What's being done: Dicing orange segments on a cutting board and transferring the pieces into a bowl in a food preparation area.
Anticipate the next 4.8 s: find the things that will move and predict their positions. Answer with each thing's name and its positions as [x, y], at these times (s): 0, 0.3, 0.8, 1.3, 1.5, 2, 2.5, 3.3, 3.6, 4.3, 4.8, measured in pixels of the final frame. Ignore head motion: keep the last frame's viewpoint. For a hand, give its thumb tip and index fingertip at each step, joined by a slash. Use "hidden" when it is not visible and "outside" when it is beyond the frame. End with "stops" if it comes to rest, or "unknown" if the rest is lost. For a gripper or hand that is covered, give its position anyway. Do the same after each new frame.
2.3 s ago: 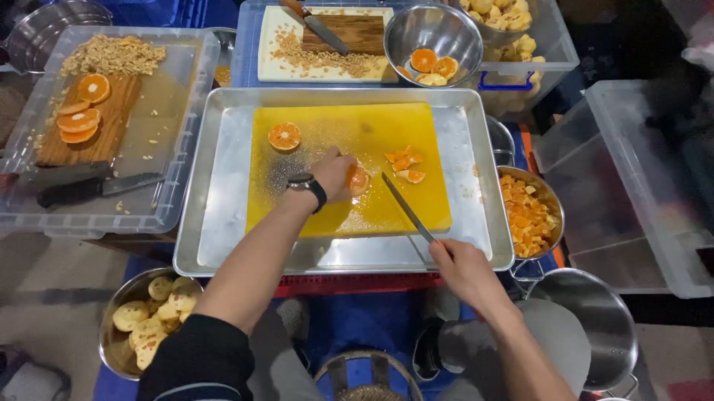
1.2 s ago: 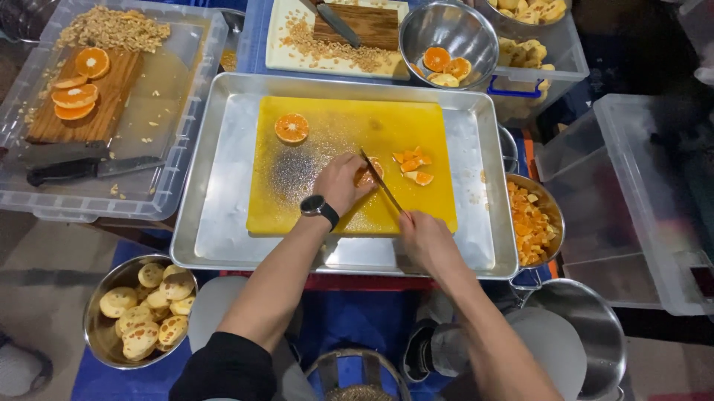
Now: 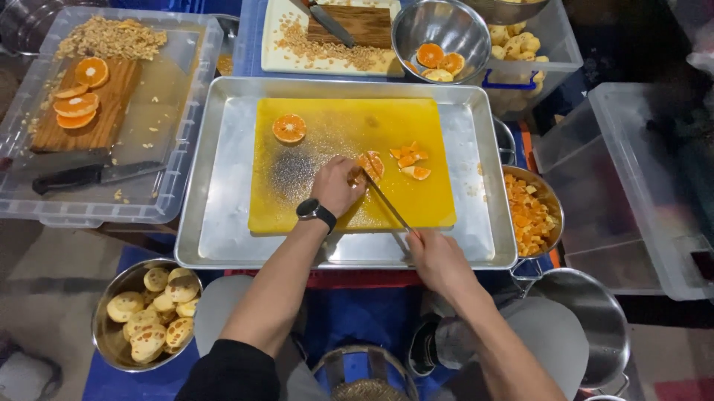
red-handled kitchen knife: [396, 213] [391, 198] [388, 207] [382, 202] [380, 205] [360, 190] [395, 223] [375, 216] [406, 232] [383, 204] [370, 194]
orange slice: [370, 167] [371, 166] [384, 161] stops
orange slice: [289, 128] [289, 128] [283, 129] [340, 178] [339, 179] [338, 178] [340, 177] [340, 176] [342, 179] [346, 172] [348, 172]
left hand: [363, 186]/[359, 176] [360, 184]/[357, 177] [331, 141]/[318, 117] [327, 192]/[344, 153] [320, 190]/[324, 152] [344, 196]/[333, 169] [343, 197]/[331, 179] [340, 193]/[333, 187] [327, 196]/[351, 166] [358, 193]/[344, 166] [356, 189]/[343, 166]
right hand: [409, 231]/[411, 250] [400, 214]/[401, 234] [408, 226]/[407, 248] [399, 221]/[397, 241] [395, 223]/[393, 244] [374, 207]/[382, 219] [412, 245]/[415, 257] [388, 232]/[396, 252] [429, 256]/[429, 270] [396, 220]/[394, 241] [379, 213]/[385, 232]

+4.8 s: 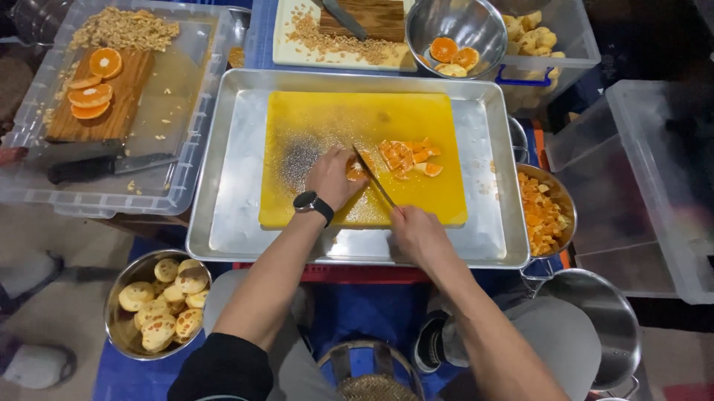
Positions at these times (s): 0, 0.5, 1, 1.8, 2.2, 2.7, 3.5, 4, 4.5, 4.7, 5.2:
red-handled kitchen knife: [382, 189] [385, 209] [375, 194] [460, 189] [425, 190] [417, 179] [569, 218] [591, 219] [527, 178] [470, 177] [424, 190]
pile of diced orange pieces: [422, 157] [422, 157] [422, 157] [408, 158] [414, 145] [400, 134] [553, 189] [543, 211] stops
left hand: [367, 184]/[353, 160] [357, 187]/[347, 165] [358, 184]/[352, 169] [372, 147]/[366, 132] [417, 140]/[405, 131] [402, 132]/[390, 124] [550, 159]/[536, 156] [491, 114]/[489, 104] [425, 201]/[417, 168] [400, 153]/[395, 147] [389, 136]/[391, 131]
right hand: [390, 208]/[396, 228] [396, 230]/[399, 246] [384, 210]/[388, 232] [462, 211]/[457, 223] [433, 202]/[423, 216] [421, 193]/[407, 210] [569, 234]/[552, 249] [580, 239]/[569, 242] [536, 208]/[526, 206] [483, 204]/[472, 202] [437, 201]/[428, 205]

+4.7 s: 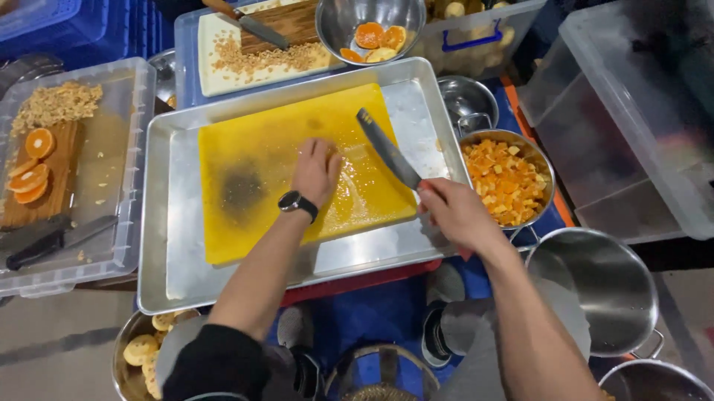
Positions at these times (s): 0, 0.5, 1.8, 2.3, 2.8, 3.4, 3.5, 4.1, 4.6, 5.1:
red-handled kitchen knife: [402, 167] [362, 191] hidden hidden [390, 155] [367, 200] [369, 163] [359, 151] [327, 209] [374, 148]
left hand: [339, 155]/[334, 151] [326, 141]/[326, 136] [480, 127]/[480, 118] [404, 135]/[404, 123] [248, 184]/[244, 173] [225, 185]/[220, 171] [229, 186]/[225, 172] [209, 189]/[205, 176] [231, 178]/[227, 168] [385, 44]/[364, 36]
right hand: [419, 192]/[413, 191] [375, 200]/[372, 205] [515, 213]/[519, 204] [527, 200]/[530, 192] [412, 170]/[414, 171] [386, 210]/[387, 199] [388, 177]/[396, 167] [370, 162]/[377, 157] [357, 221]/[358, 212] [399, 169]/[399, 154]

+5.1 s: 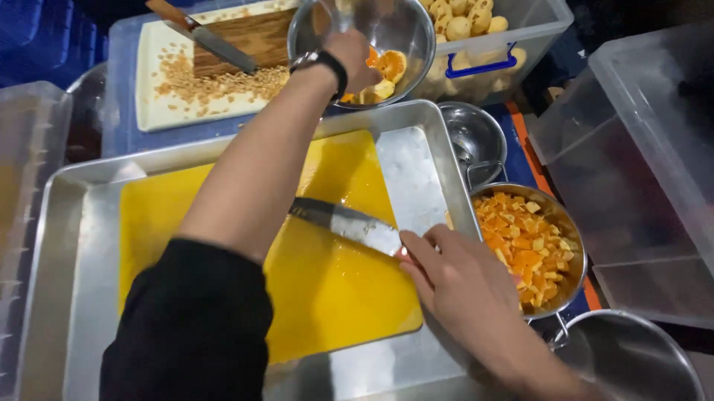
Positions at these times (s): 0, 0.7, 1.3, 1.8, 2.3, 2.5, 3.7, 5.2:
red-handled kitchen knife: [366, 229] [368, 243] [371, 246] [365, 248] [373, 243] [351, 264] [307, 342] [310, 326]
orange slice: hidden hidden hidden hidden [265, 149] [199, 220] [275, 284] [263, 269]
orange slice: hidden hidden hidden hidden [264, 142] [199, 213] [180, 221] [180, 221]
orange slice: hidden hidden hidden hidden [270, 153] [206, 221] [213, 210] [213, 210]
left hand: [382, 75]/[355, 62] [392, 91]/[366, 81] [386, 86]/[391, 64] [381, 102]/[389, 73] [262, 160]/[264, 113] [201, 228]/[203, 184] [284, 308]/[271, 278] [272, 296]/[261, 278]
right hand: [402, 264]/[401, 238] [406, 278]/[405, 247] [402, 284]/[403, 249] [409, 284]/[404, 254] [413, 277]/[417, 261] [394, 308]/[400, 277] [329, 382]/[342, 349] [336, 368]/[344, 353]

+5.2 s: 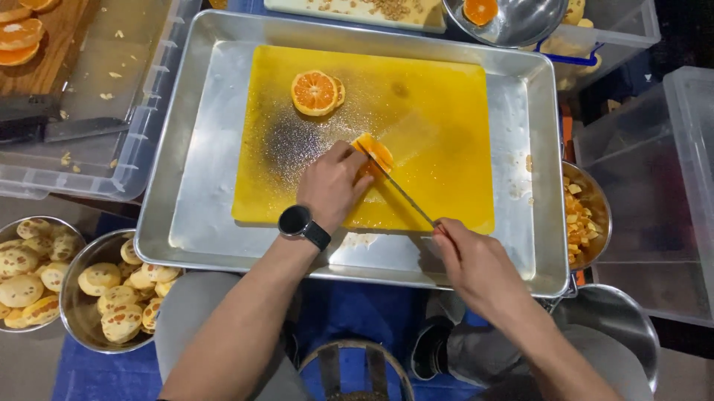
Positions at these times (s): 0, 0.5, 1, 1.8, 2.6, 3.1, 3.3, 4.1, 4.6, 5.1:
red-handled kitchen knife: [415, 205] [402, 196] [454, 223] [429, 208] [434, 215] [400, 187] [419, 219] [442, 184] [458, 160] [429, 179]
orange slice: [373, 155] [374, 154] [372, 162] [393, 165] [392, 162] [391, 161] [392, 161] [439, 146] [449, 142] [449, 142]
orange slice: [315, 91] [315, 91] [315, 91] [315, 91] [315, 91] [315, 91] [315, 91] [318, 93] [387, 145] [381, 136]
left hand: [375, 179]/[366, 163] [374, 177]/[366, 163] [351, 173]/[377, 142] [393, 176]/[390, 158] [399, 180]/[383, 160] [384, 178]/[373, 164] [382, 177]/[374, 164] [325, 118]/[309, 74] [383, 170]/[387, 127] [379, 159]/[381, 135]
right hand: [436, 237]/[434, 235] [422, 223]/[420, 230] [480, 273]/[476, 266] [449, 248]/[445, 245] [454, 251]/[452, 260] [416, 213]/[415, 225] [433, 253]/[438, 264] [457, 218]/[457, 231] [471, 187]/[464, 205] [451, 216]/[447, 213]

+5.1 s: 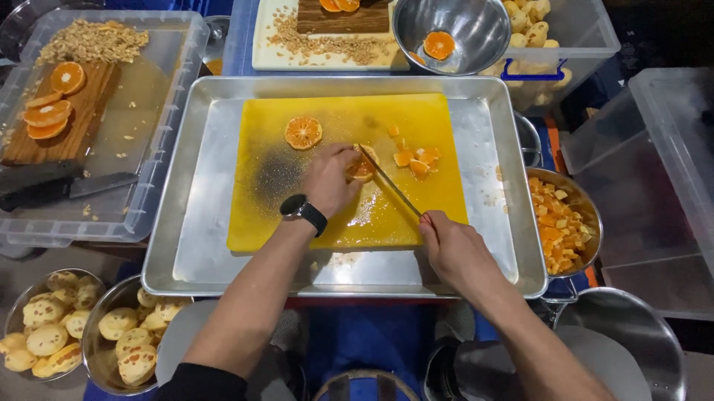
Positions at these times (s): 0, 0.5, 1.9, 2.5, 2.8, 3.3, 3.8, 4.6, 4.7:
red-handled kitchen knife: [402, 195] [401, 193] [416, 222] [421, 212] [411, 202] [389, 182] [416, 220] [415, 240] [409, 230]
orange slice: [361, 163] [369, 163] [368, 163] [376, 179] [377, 174] stops
left hand: [361, 183]/[361, 162] [372, 182]/[363, 158] [359, 185]/[356, 161] [376, 201]/[364, 168] [388, 191]/[367, 160] [385, 190]/[370, 164] [376, 191]/[362, 167] [372, 191]/[363, 176] [369, 193]/[362, 177]
right hand: [423, 226]/[423, 225] [417, 220]/[419, 225] [433, 246]/[442, 256] [433, 236]/[435, 246] [422, 229]/[424, 239] [402, 205]/[402, 216] [430, 250]/[431, 259] [432, 271]/[437, 284] [421, 255]/[430, 268]

